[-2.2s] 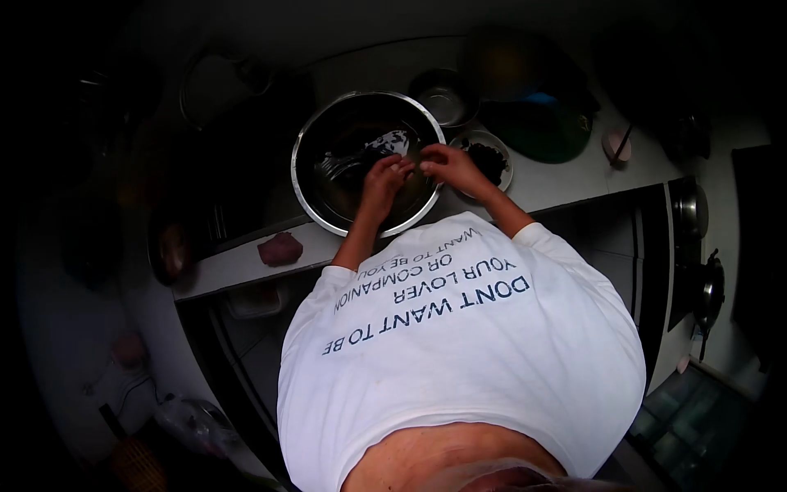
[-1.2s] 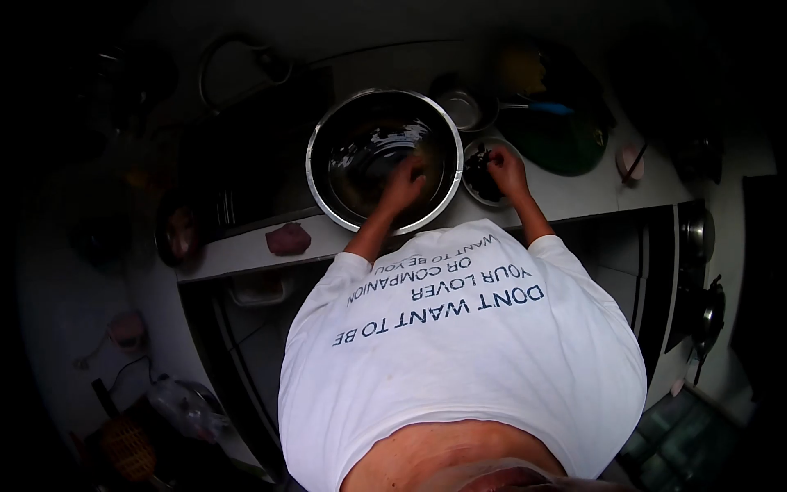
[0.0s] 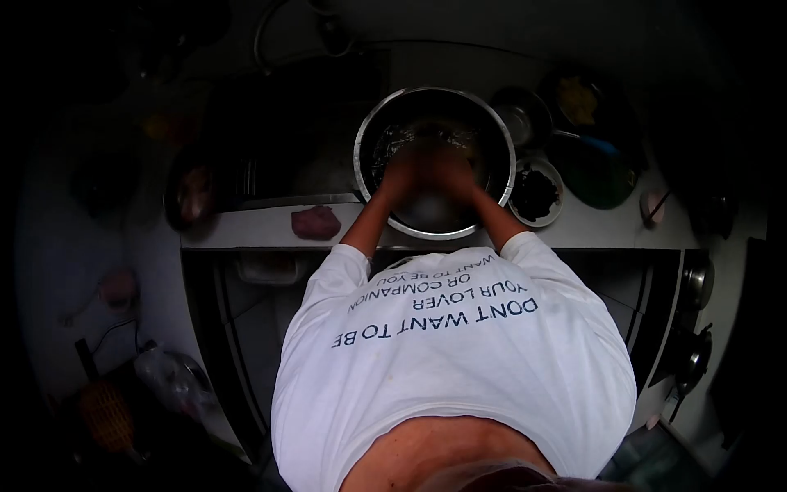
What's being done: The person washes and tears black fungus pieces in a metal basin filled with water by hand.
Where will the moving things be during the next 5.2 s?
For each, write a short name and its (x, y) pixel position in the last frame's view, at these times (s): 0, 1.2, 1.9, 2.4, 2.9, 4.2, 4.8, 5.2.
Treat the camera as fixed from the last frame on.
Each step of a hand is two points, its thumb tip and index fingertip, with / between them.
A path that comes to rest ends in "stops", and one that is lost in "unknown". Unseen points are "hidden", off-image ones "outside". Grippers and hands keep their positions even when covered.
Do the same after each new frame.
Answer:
left hand: (419, 166)/(420, 165) (421, 181)/(417, 171) (429, 173)/(431, 175) (430, 173)/(432, 173) (432, 182)/(436, 182) (433, 172)/(444, 172) (434, 176)/(439, 165) (429, 168)/(439, 165)
right hand: (430, 172)/(426, 168) (454, 176)/(450, 171) (436, 178)/(432, 178) (443, 175)/(439, 174) (439, 176)/(440, 177) (451, 165)/(448, 165) (438, 181)/(435, 170) (447, 174)/(447, 168)

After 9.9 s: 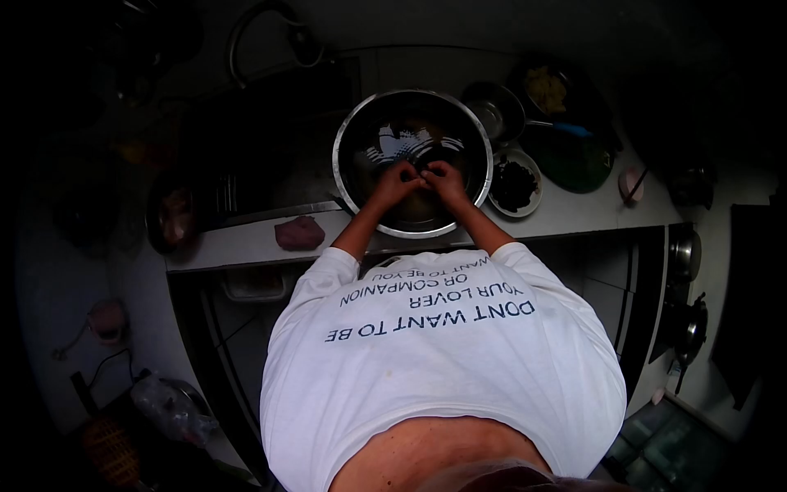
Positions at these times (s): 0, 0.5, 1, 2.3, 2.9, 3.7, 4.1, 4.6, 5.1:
black fungus piece: (417, 175) (416, 177) hidden (418, 180) (419, 178) (424, 176) (419, 176) (513, 169) hidden
left hand: (422, 183)/(414, 177) (415, 180)/(411, 178) (424, 180)/(428, 171) (406, 177)/(404, 177) (418, 178)/(417, 171) (411, 176)/(418, 163) (409, 175)/(412, 164) (405, 171)/(407, 164) (407, 167)/(413, 164)
right hand: (424, 173)/(426, 167) (420, 175)/(418, 169) (421, 177)/(419, 166) (429, 175)/(426, 171) (421, 179)/(422, 180) (437, 175)/(432, 170) (426, 178)/(425, 172) (518, 169)/(518, 159) (463, 164)/(461, 155)

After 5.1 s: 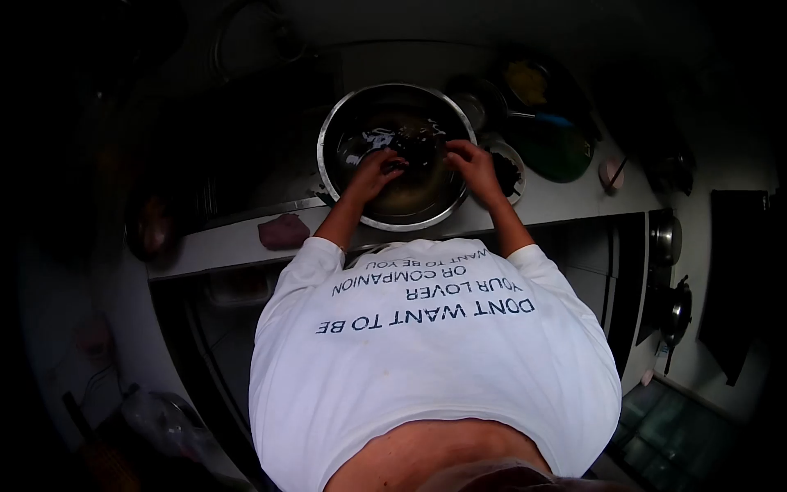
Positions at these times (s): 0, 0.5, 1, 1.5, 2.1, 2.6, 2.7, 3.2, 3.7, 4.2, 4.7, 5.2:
black fungus piece: hidden hidden hidden hidden hidden hidden (426, 155) (422, 157) (419, 156) (427, 159) (428, 160) (483, 138)
left hand: (394, 159)/(400, 156) (407, 173)/(412, 160) (388, 172)/(392, 165) (399, 163)/(402, 159) (409, 158)/(411, 157) (440, 156)/(427, 150) (419, 148)/(419, 145) (424, 156)/(424, 149) (412, 161)/(411, 150) (423, 164)/(423, 145) (427, 162)/(415, 144) (403, 177)/(394, 160)
right hand: (452, 154)/(449, 146) (410, 165)/(405, 155) (398, 173)/(399, 163) (403, 178)/(402, 168) (411, 161)/(411, 154) (422, 156)/(417, 152) (425, 151)/(420, 149) (425, 156)/(417, 153) (429, 151)/(422, 146) (430, 154)/(426, 153) (434, 156)/(431, 153) (485, 139)/(481, 136)

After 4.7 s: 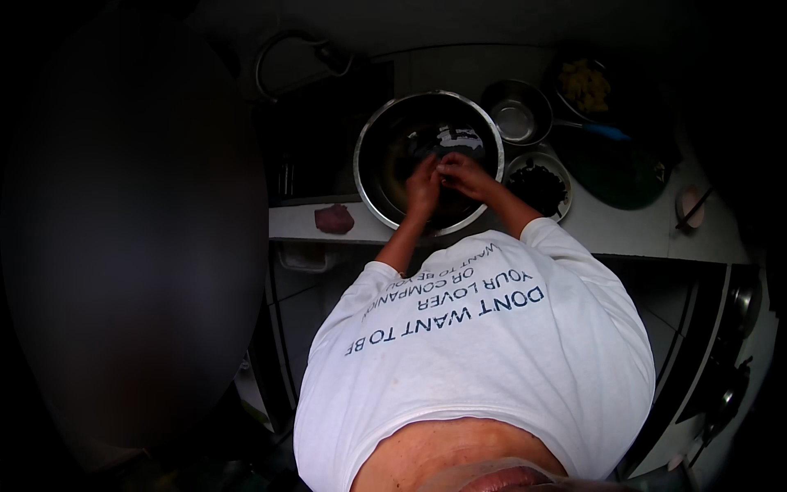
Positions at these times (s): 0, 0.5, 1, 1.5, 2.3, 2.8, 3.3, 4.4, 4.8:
black fungus piece: (439, 171) (490, 150) (524, 177) hidden hidden hidden hidden hidden hidden
black fungus piece: hidden hidden hidden (443, 174) (414, 177) (425, 171) (431, 176) stops
left hand: (438, 173)/(430, 155) (425, 185)/(420, 168) (462, 192)/(466, 176) (437, 179)/(435, 171) (406, 175)/(405, 171) (414, 178)/(414, 176) (428, 182)/(431, 181) (423, 178)/(427, 176) (429, 184)/(429, 185)
right hand: (443, 167)/(443, 164) (490, 152)/(488, 148) (533, 174)/(526, 167) (451, 178)/(450, 170) (432, 171)/(427, 164) (440, 172)/(442, 165) (434, 170)/(433, 172) (437, 171)/(440, 166) (435, 175)/(438, 168)

